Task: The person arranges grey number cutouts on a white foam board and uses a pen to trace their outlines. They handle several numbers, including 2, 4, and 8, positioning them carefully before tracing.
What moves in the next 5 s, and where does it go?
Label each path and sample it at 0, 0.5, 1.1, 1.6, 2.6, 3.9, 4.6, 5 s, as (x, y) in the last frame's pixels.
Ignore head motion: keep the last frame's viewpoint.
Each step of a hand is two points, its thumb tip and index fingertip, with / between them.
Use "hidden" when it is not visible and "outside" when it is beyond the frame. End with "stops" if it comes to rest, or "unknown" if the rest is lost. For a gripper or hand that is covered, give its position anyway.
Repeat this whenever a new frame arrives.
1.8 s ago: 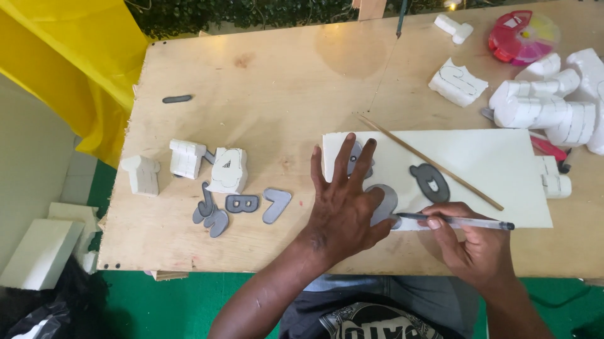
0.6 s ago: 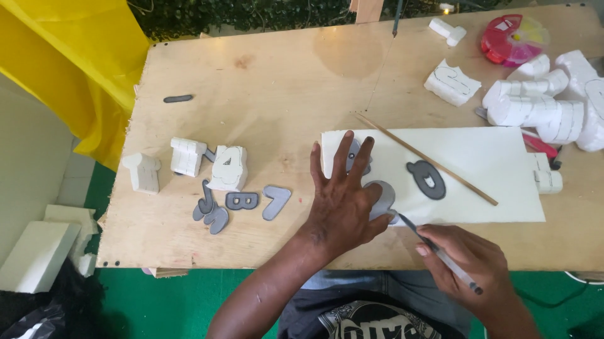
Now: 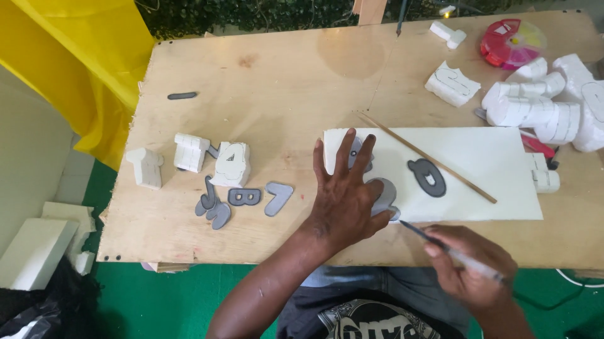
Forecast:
clear ballpoint pen: (453, 251) (457, 218) (465, 213) (451, 220) (480, 208) (447, 179) (421, 160) (412, 161)
left hand: (390, 215)/(370, 201) (391, 215)/(372, 201) (391, 215)/(373, 202) (390, 216)/(374, 200) (394, 217)/(376, 199) (391, 210)/(380, 191) stops
right hand: (427, 244)/(432, 230) (440, 219)/(432, 215) (447, 212)/(438, 208) (435, 221)/(428, 217) (459, 206)/(451, 201) (431, 185)/(426, 185) (408, 166)/(402, 167) (399, 166)/(393, 168)

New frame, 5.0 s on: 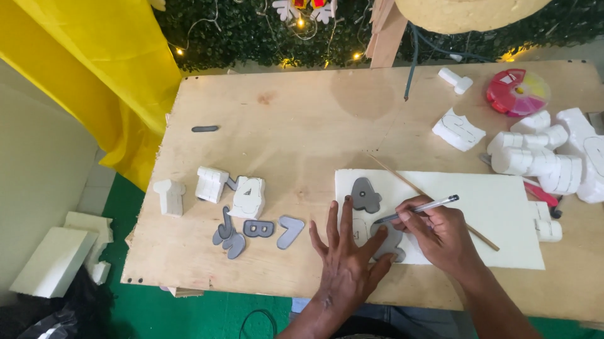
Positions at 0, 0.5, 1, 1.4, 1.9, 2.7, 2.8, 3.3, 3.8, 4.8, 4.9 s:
clear ballpoint pen: (416, 210) (419, 208) (429, 210) (441, 220) (443, 243) (425, 282) (425, 284) (426, 289) (472, 259) (425, 244) (425, 246)
right hand: (404, 215)/(398, 214) (404, 214)/(401, 212) (415, 216)/(411, 214) (426, 224)/(420, 221) (425, 247)/(423, 231) (410, 285)/(417, 264) (410, 285)/(417, 265) (408, 289)/(412, 270) (453, 259)/(447, 248) (409, 248)/(405, 239) (409, 249)/(404, 238)

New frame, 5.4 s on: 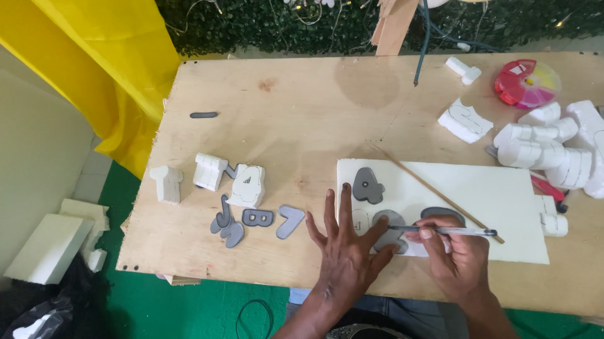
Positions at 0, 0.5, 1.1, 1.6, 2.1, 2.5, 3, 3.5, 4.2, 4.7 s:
clear ballpoint pen: (442, 230) (419, 206) (410, 203) (413, 201) (418, 200) (433, 212) (423, 248) (417, 246) (417, 249) (421, 252)
right hand: (425, 229)/(419, 227) (403, 211)/(401, 212) (397, 209)/(393, 210) (399, 207)/(396, 207) (401, 207)/(399, 207) (415, 215)/(412, 212) (405, 251)/(405, 235) (398, 246)/(398, 230) (400, 252)/(398, 235) (403, 254)/(401, 239)

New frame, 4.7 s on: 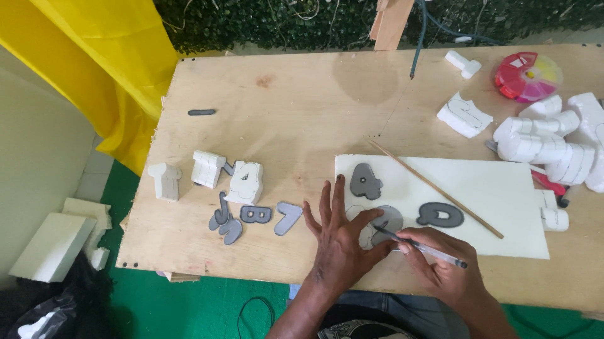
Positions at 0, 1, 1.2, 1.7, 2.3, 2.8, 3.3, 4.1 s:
clear ballpoint pen: (419, 246) (438, 237) (438, 237) (426, 249) (419, 257) (427, 247) (425, 247) (448, 257)
left hand: (394, 244)/(382, 213) (394, 243)/(383, 213) (394, 244)/(383, 213) (393, 245)/(383, 214) (389, 245)/(381, 214) (385, 249)/(381, 214) (389, 248)/(381, 212) (373, 226)/(384, 218)
right hand: (401, 249)/(399, 233) (419, 240)/(416, 227) (420, 237)/(416, 229) (406, 249)/(409, 234) (399, 255)/(399, 242) (407, 250)/(403, 240) (406, 247)/(403, 239) (432, 253)/(424, 236)

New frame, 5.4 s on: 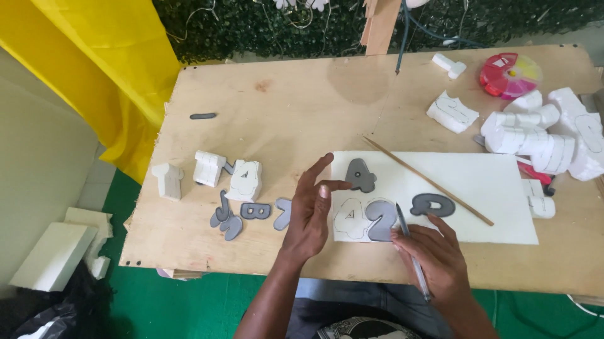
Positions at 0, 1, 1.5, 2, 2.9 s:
clear ballpoint pen: (413, 252) (417, 254) (424, 252) (433, 253) (424, 245)
light grey number 2 cutout: (381, 220) (378, 212) (354, 198) (325, 177) (316, 186)
left hand: (324, 189)/(335, 162) (352, 231)/(353, 212) (341, 219)/(342, 215) (314, 204)/(316, 195) (301, 209)/(303, 204)
right hand: (395, 243)/(394, 239) (397, 253)/(403, 239) (403, 253)/(407, 235) (412, 252)/(416, 235) (404, 248)/(410, 230)

